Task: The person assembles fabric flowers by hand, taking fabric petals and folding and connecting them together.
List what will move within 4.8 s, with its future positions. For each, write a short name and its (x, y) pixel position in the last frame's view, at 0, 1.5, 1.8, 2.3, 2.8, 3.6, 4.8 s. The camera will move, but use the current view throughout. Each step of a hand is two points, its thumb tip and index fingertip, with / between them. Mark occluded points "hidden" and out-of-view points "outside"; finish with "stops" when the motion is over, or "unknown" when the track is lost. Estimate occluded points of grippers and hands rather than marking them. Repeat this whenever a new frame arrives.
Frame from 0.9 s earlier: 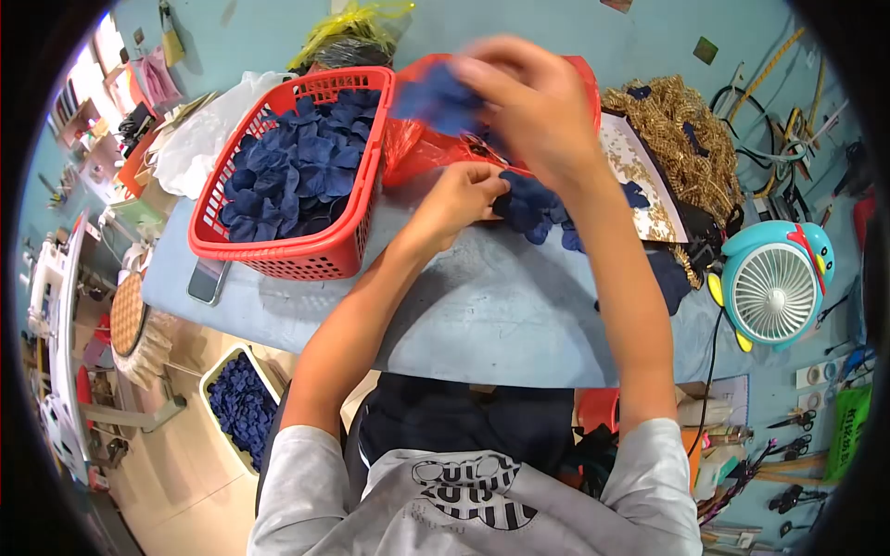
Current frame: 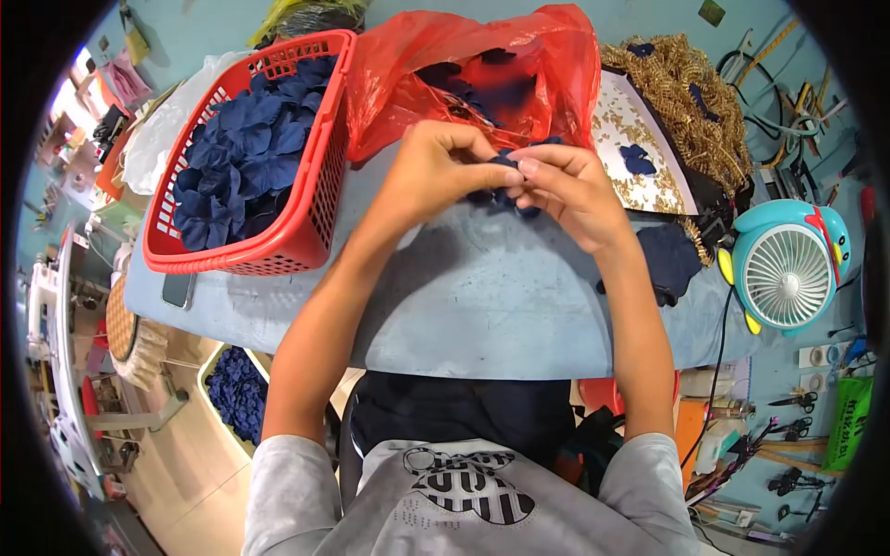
navy fabric petal piece: (503, 174) (208, 87) hidden hidden hidden hidden hidden
navy fabric petal piece: hidden hidden hidden (527, 209) (254, 126) (221, 92) hidden
navy fabric flower: hidden (499, 169) (502, 171) (533, 218) (529, 211) (482, 180) (488, 202)
left hand: (510, 172)/(497, 172) (190, 66)/(176, 58) (229, 68)/(189, 31) (528, 218)/(521, 181) (244, 122)/(264, 97) (247, 75)/(227, 70) (483, 205)/(483, 182)
right hand: (528, 162)/(511, 158) (530, 158)/(514, 157) (524, 161)/(512, 168) (525, 179)/(528, 205) (553, 181)/(548, 210) (489, 208)/(491, 188) (502, 215)/(500, 218)

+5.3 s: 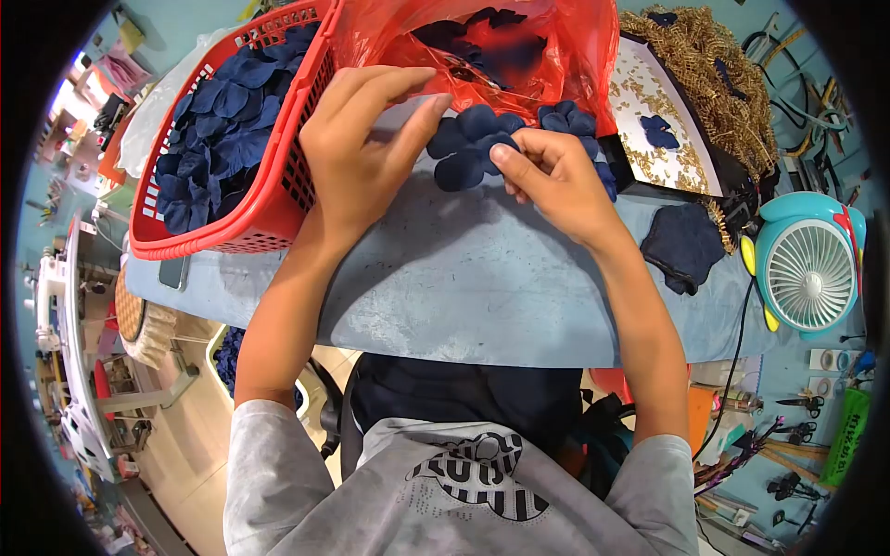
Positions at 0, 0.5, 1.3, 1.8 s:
navy fabric flower: (474, 146) (496, 153) (453, 125) hidden
navy fabric flower: hidden hidden (469, 196) (466, 165)
left hand: (443, 107)/(430, 79) (501, 177)/(500, 132) (481, 174)/(486, 165) (466, 141)/(470, 125)
right hand: (492, 155)/(502, 181) (506, 146)/(511, 194) (476, 98)/(483, 127) outside

